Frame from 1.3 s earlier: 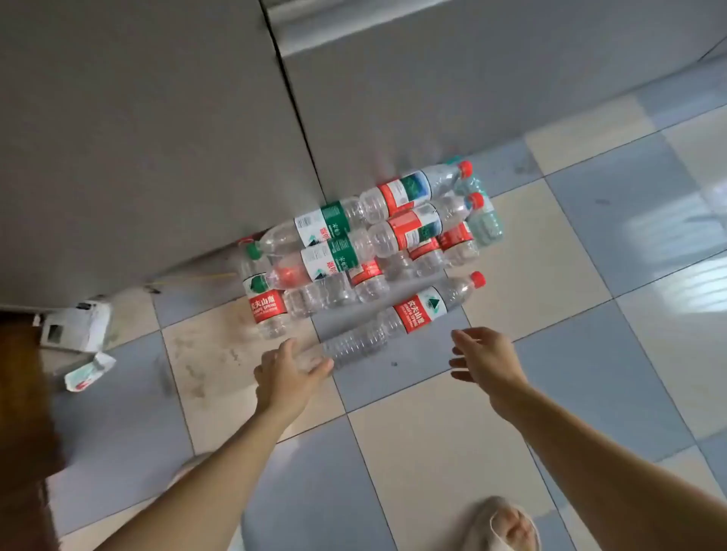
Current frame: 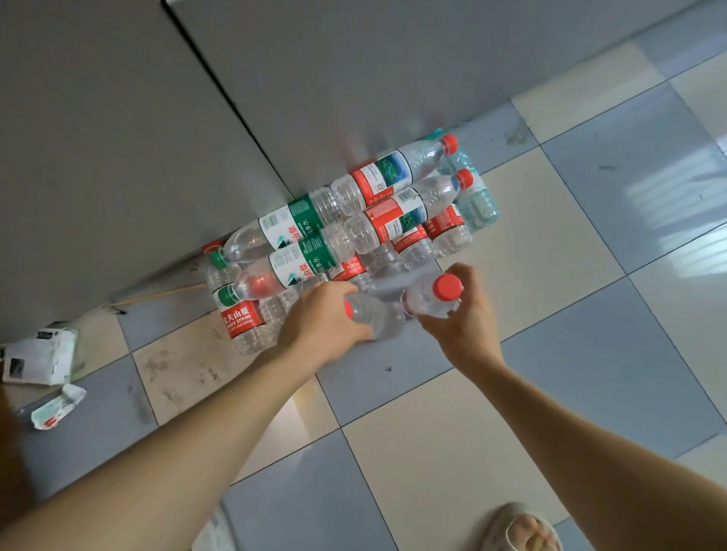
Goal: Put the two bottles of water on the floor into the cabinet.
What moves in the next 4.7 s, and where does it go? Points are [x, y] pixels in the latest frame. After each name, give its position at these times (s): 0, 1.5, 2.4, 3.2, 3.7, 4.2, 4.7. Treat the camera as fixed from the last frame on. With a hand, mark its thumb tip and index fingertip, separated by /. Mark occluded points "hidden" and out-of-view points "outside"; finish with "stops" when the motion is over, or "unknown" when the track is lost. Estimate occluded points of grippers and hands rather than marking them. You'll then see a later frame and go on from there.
unlabeled clear bottle with red cap: [373, 311] [363, 341] hidden hidden hidden hidden hidden
red-capped bottle with red and white label: [429, 296] [470, 310] hidden hidden hidden hidden hidden
left hand: [377, 329]/[359, 291] [402, 369]/[367, 330] unknown
right hand: [414, 314]/[442, 275] [445, 357]/[455, 298] unknown

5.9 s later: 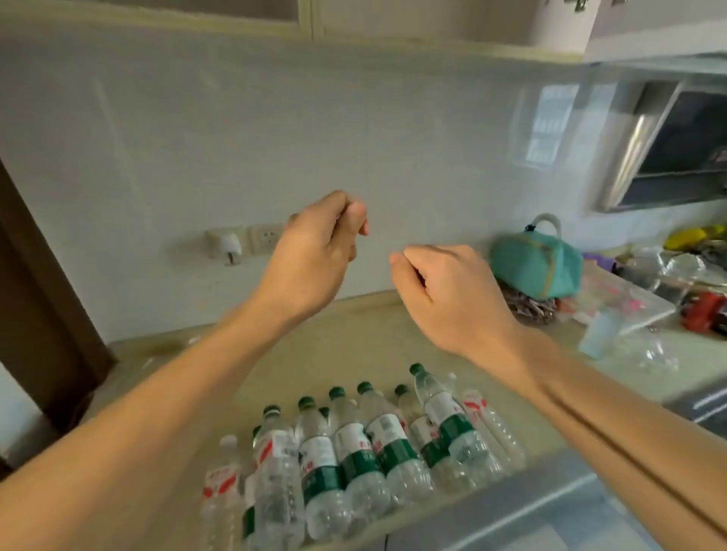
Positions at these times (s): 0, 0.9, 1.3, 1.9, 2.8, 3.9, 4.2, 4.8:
left hand: [356, 202]/[360, 234] outside outside outside outside outside outside outside
right hand: [395, 251]/[428, 289] outside outside outside outside outside outside outside

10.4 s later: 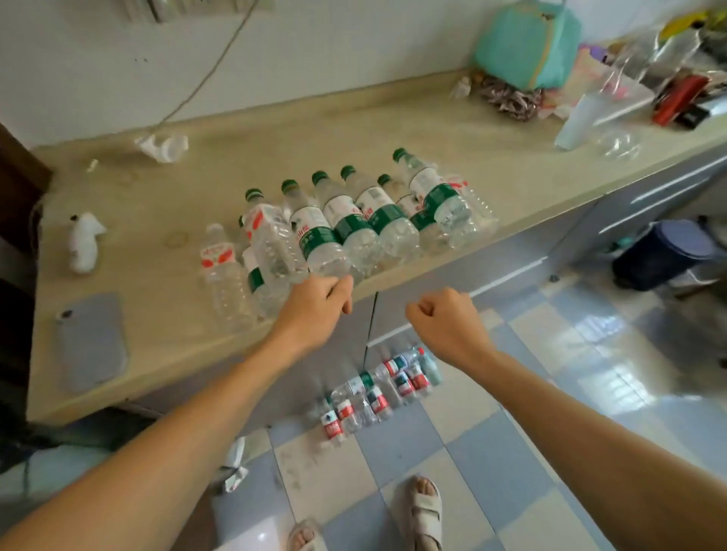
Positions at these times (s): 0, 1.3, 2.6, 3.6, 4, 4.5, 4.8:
green-capped bottle with green and white label: [350, 390] [350, 390] [352, 386] [391, 408] [407, 415] [402, 419] [401, 418]
red-capped bottle with red landscape label: [399, 362] [399, 362] [411, 383] [427, 397] [437, 404] stops
left hand: [347, 275]/[345, 314] [373, 391]/[360, 380] [333, 398]/[329, 396] [389, 405]/[392, 397] [412, 418]/[413, 411] [414, 430]/[400, 409] [414, 426]/[403, 411]
right hand: [418, 308]/[442, 322] [399, 380]/[399, 362] [423, 369]/[426, 368] [426, 400]/[430, 393] [435, 407]/[439, 400] [430, 422]/[436, 403] [426, 420]/[430, 407]

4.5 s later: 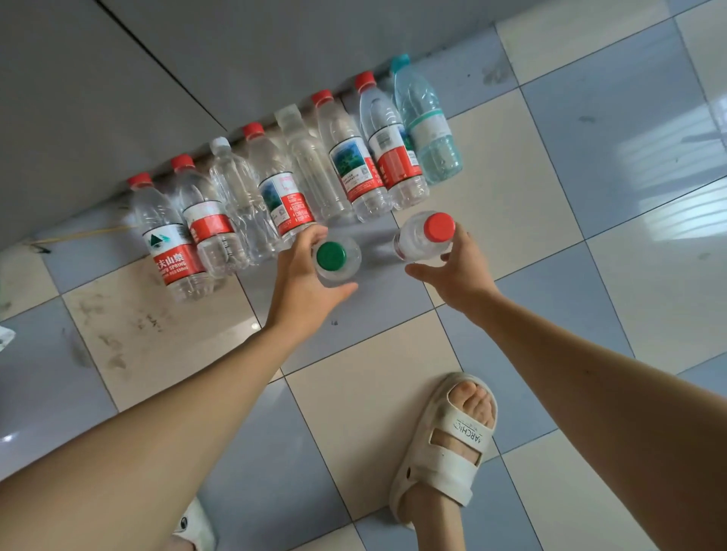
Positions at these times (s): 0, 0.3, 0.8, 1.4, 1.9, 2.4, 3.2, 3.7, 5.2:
green-capped bottle with green and white label: [336, 258] [338, 253] [316, 228] hidden hidden hidden hidden hidden hidden
left hand: [357, 288]/[327, 234] [361, 278]/[336, 240] [344, 259]/[312, 214] unknown
right hand: [405, 269]/[432, 224] [399, 263]/[416, 231] [397, 263]/[419, 221] unknown

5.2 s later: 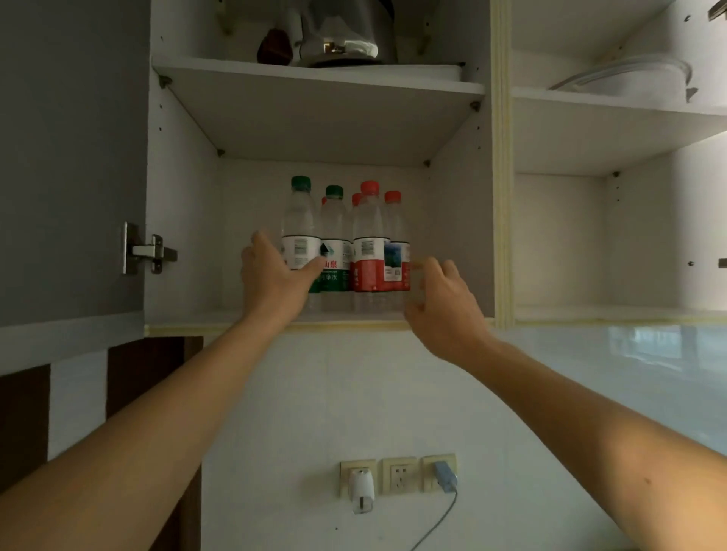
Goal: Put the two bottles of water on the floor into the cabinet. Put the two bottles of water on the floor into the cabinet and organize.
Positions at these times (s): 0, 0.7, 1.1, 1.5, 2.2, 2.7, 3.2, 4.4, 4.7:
left hand: [324, 257]/[271, 231] outside unknown
right hand: [409, 300]/[409, 267] outside outside unknown

